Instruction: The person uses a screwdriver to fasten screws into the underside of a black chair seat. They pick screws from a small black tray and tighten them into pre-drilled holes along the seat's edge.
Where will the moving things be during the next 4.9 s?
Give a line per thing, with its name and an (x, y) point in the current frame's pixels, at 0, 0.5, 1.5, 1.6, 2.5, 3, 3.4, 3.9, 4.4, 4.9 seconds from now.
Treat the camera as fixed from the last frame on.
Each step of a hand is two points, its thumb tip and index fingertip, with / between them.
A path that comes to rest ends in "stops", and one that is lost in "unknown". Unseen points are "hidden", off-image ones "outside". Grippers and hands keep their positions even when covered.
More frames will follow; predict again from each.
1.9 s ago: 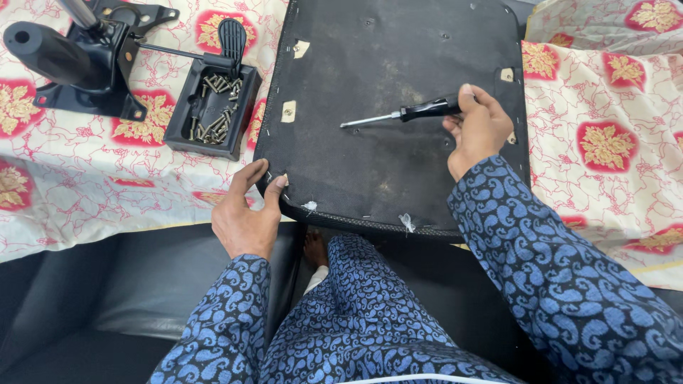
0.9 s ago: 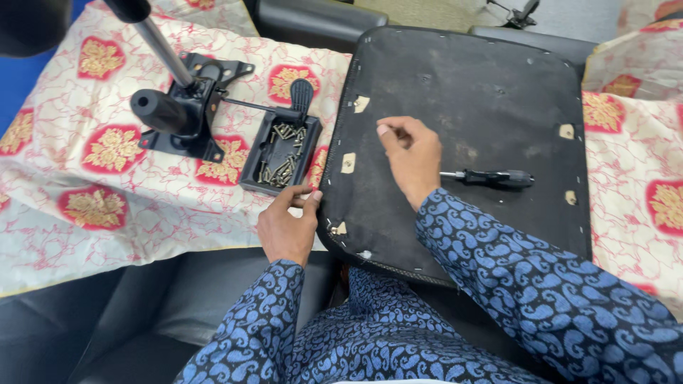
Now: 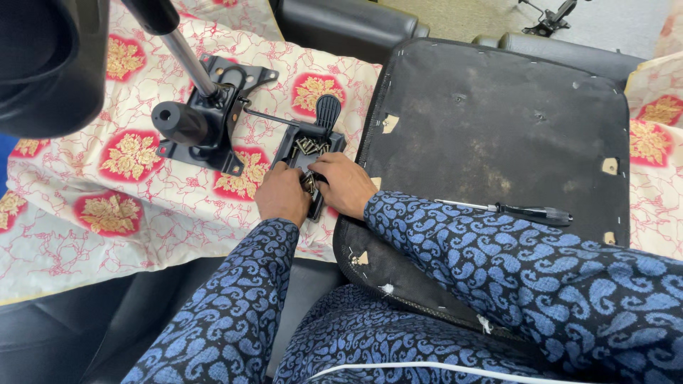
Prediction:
small metal screw: hidden hidden (473, 149) (504, 153) (577, 166) (647, 172) (649, 175) stops
left hand: (304, 189)/(301, 178) (301, 183)/(298, 178) (452, 173)/(443, 141) (464, 189)/(455, 146) (461, 196)/(452, 160) (472, 183)/(458, 155) (475, 180)/(456, 154) stops
right hand: (322, 183)/(312, 168) (319, 177)/(314, 161) (475, 144)/(472, 140) (505, 151)/(502, 146) (577, 171)/(585, 165) (636, 175)/(646, 168) (642, 177)/(651, 170) (635, 175)/(644, 167) (630, 175)/(645, 175) (635, 174)/(645, 170)

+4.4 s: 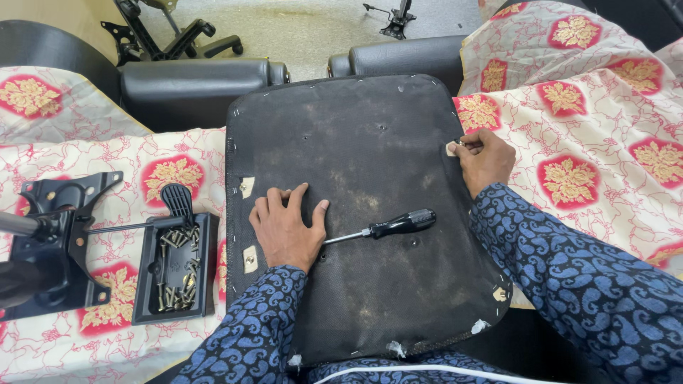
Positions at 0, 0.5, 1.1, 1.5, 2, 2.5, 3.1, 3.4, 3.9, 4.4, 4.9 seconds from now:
black-handled screwdriver: (379, 230) (379, 230) (379, 230) (380, 232) (471, 163) (542, 129) (519, 107) (494, 92) stops
left hand: (325, 204)/(302, 187) (324, 204)/(301, 188) (325, 205)/(302, 188) (321, 201)/(302, 188) (364, 158)/(361, 158) (447, 156)/(440, 132) (453, 147)/(450, 138) (453, 147)/(449, 139) (455, 148)/(449, 140) (458, 146)/(451, 141) (457, 146)/(448, 148)
right hand: (453, 147)/(464, 143) (455, 145)/(461, 139) (440, 146)/(449, 139) (404, 249)/(399, 220) (499, 149)/(516, 128) (603, 101)/(614, 89) (553, 76)/(580, 52) (482, 67)/(518, 26) (498, 49)/(523, 18) (495, 55)/(520, 23) (495, 58)/(516, 24)

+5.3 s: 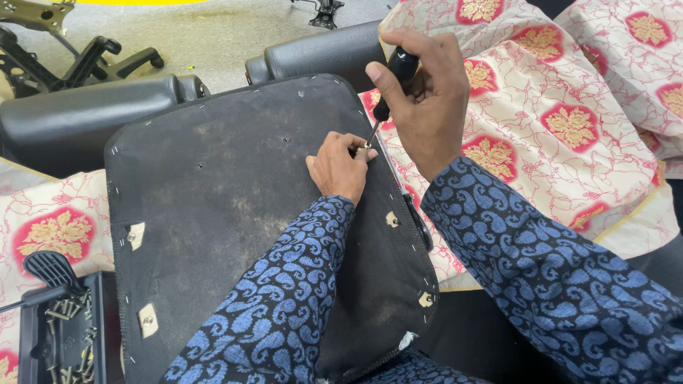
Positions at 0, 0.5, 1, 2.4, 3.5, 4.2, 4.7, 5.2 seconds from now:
left hand: (371, 150)/(364, 149) (372, 152)/(364, 147) (368, 152)/(363, 146) (374, 149)/(364, 142) (369, 150)/(366, 142) (371, 154)/(365, 146) (373, 173)/(363, 151) (379, 179)/(363, 146)
right hand: (374, 64)/(387, 34) (379, 61)/(392, 30) (380, 68)/(385, 36) (381, 67)/(393, 35) (379, 63)/(390, 39) (394, 67)/(402, 31) (389, 64)/(400, 28) (393, 63)/(403, 39)

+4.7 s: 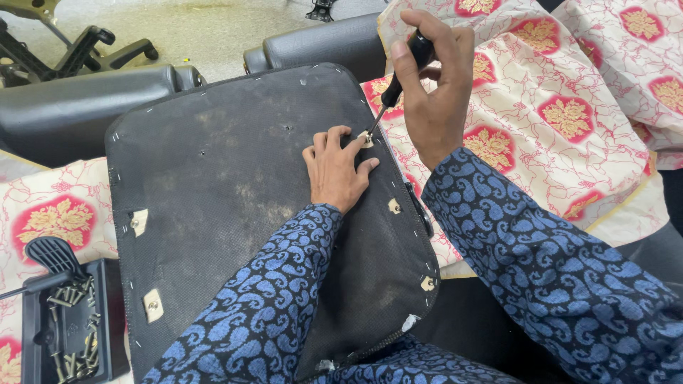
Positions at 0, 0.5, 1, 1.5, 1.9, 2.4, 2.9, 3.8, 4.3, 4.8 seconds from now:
black-handled screwdriver: (398, 82) (398, 83) (398, 85) (401, 89) (407, 89) (403, 86) (405, 85) (409, 88) (412, 85) (415, 81)
left hand: (374, 164)/(364, 141) (380, 169)/(364, 136) (379, 166)/(365, 133) (379, 167)/(365, 133) (379, 168)/(366, 133) (380, 169)/(367, 132) (381, 172)/(367, 133) (387, 179)/(371, 134) stops
right hand: (395, 50)/(408, 13) (399, 49)/(410, 24) (396, 50)/(406, 30) (405, 49)/(414, 25) (429, 63)/(450, 24) (428, 57)/(448, 21) (421, 51)/(433, 17) (420, 53)/(433, 34) (424, 52)/(438, 27) (430, 45)/(437, 21)

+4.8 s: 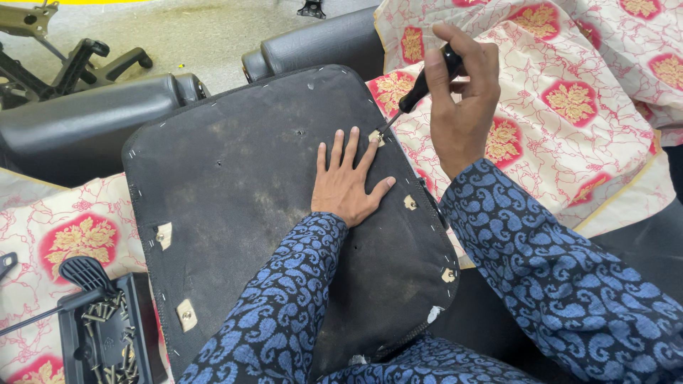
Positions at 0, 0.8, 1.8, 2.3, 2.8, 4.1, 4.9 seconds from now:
right hand: (430, 55)/(436, 31) (421, 58)/(437, 19) (424, 54)/(433, 20) (424, 49)/(422, 13) (419, 40)/(417, 23) (434, 49)/(443, 8) (413, 45)/(422, 28)

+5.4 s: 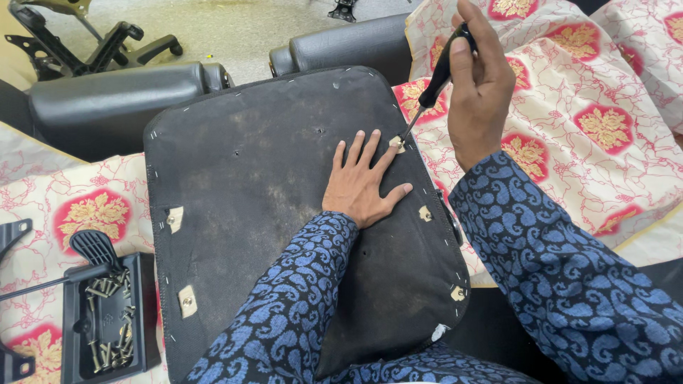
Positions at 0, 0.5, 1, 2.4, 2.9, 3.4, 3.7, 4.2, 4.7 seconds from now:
black-handled screwdriver: (435, 85) (444, 88) (448, 90) (446, 96) (442, 90) (438, 90) (445, 94) (450, 95) (441, 94)
right hand: (460, 46)/(464, 9) (481, 57)/(480, 19) (492, 48)/(487, 19) (456, 56)/(469, 36) (456, 54)/(469, 23) (454, 55)/(467, 18) (470, 45)/(465, 30) (469, 48)/(471, 35) (446, 55)/(458, 29)

